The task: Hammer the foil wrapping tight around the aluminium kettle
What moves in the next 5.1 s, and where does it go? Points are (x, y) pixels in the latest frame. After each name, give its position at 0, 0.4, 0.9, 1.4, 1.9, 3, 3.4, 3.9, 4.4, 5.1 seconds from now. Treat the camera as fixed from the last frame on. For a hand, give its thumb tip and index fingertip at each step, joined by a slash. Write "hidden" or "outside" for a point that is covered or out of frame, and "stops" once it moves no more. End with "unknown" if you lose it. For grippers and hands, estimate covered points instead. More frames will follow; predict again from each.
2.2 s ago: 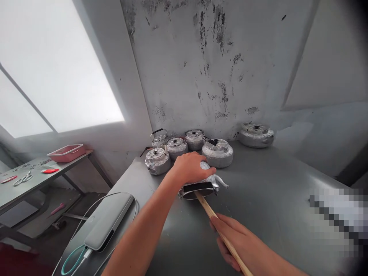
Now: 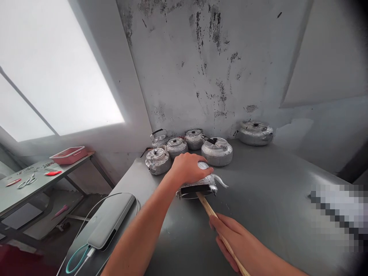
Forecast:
right hand: (211, 217)/(212, 237) (211, 215)/(216, 241) (212, 218)/(217, 244) (211, 218)/(219, 243) (208, 216)/(220, 245) (210, 215)/(216, 240) (210, 214)/(212, 237) (209, 210)/(211, 229) (208, 213)/(210, 230) (208, 207)/(208, 221)

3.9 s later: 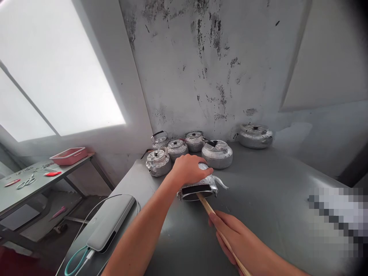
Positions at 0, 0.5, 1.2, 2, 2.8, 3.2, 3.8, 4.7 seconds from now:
right hand: (209, 212)/(211, 231) (208, 215)/(210, 233) (208, 209)/(208, 223) (209, 208)/(206, 217) (209, 208)/(206, 220) (208, 211)/(204, 222) (208, 212)/(205, 224) (210, 209)/(205, 220)

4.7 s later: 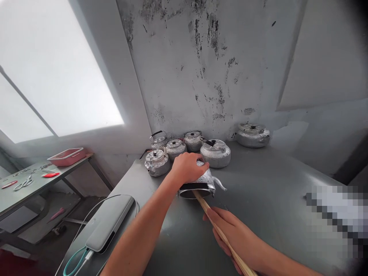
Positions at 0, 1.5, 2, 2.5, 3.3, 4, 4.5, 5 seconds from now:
right hand: (208, 208)/(204, 219) (207, 209)/(205, 223) (206, 211)/(203, 221) (206, 211)/(203, 221) (205, 211)/(205, 222) (206, 209)/(209, 226) (204, 212)/(215, 233) (205, 210)/(214, 230)

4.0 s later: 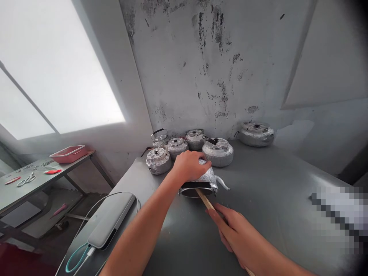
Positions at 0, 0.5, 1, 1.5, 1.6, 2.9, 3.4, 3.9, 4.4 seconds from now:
foil-wrapped aluminium kettle: (199, 179) (198, 179) (199, 179) (199, 179) (199, 179) (199, 179) (199, 179) (198, 178) (187, 172)
wooden-handled hammer: (221, 222) (219, 222) (219, 222) (219, 222) (220, 222) (221, 222) (219, 223) (223, 221) (233, 210)
left hand: (210, 162)/(205, 164) (210, 162)/(205, 164) (210, 162)/(206, 164) (210, 162)/(206, 164) (210, 162)/(206, 164) (209, 162)/(205, 164) (209, 162)/(205, 164) (210, 162)/(205, 163) (192, 145)/(192, 155)
right hand: (209, 209)/(211, 225) (206, 211)/(217, 232) (208, 209)/(216, 230) (208, 209)/(218, 231) (209, 208)/(217, 229) (211, 207)/(207, 215) (209, 208)/(206, 217) (209, 206)/(208, 218) (223, 205)/(226, 213)

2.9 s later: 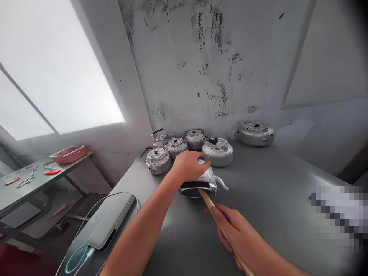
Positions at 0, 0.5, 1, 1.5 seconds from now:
foil-wrapped aluminium kettle: (199, 179) (199, 179) (198, 178) (187, 172)
wooden-handled hammer: (221, 222) (219, 223) (223, 222) (233, 210)
left hand: (209, 162)/(205, 164) (209, 162)/(205, 164) (209, 162)/(205, 163) (192, 145)/(192, 155)
right hand: (210, 207)/(207, 215) (209, 208)/(206, 217) (209, 206)/(208, 218) (223, 205)/(226, 213)

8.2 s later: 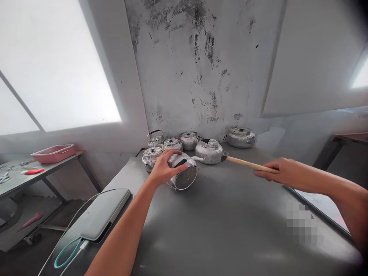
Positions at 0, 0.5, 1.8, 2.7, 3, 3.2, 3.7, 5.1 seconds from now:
foil-wrapped aluminium kettle: (182, 170) (187, 172) (198, 171) stops
wooden-handled hammer: (265, 169) (229, 193) (226, 215) (222, 217) (221, 217) (222, 214) (223, 218) (221, 213)
left hand: (186, 165)/(183, 155) (189, 161)/(189, 154) (212, 165)/(206, 158) (212, 165)/(208, 160) (211, 164)/(207, 159) (211, 164)/(207, 159) (210, 163)/(206, 158) (208, 162)/(204, 158)
right hand: (258, 173)/(273, 183) (225, 192)/(241, 200) (209, 191)/(213, 207) (204, 193)/(208, 209) (204, 194)/(207, 208) (204, 191)/(206, 205) (205, 189)/(207, 204) (204, 194)/(213, 210)

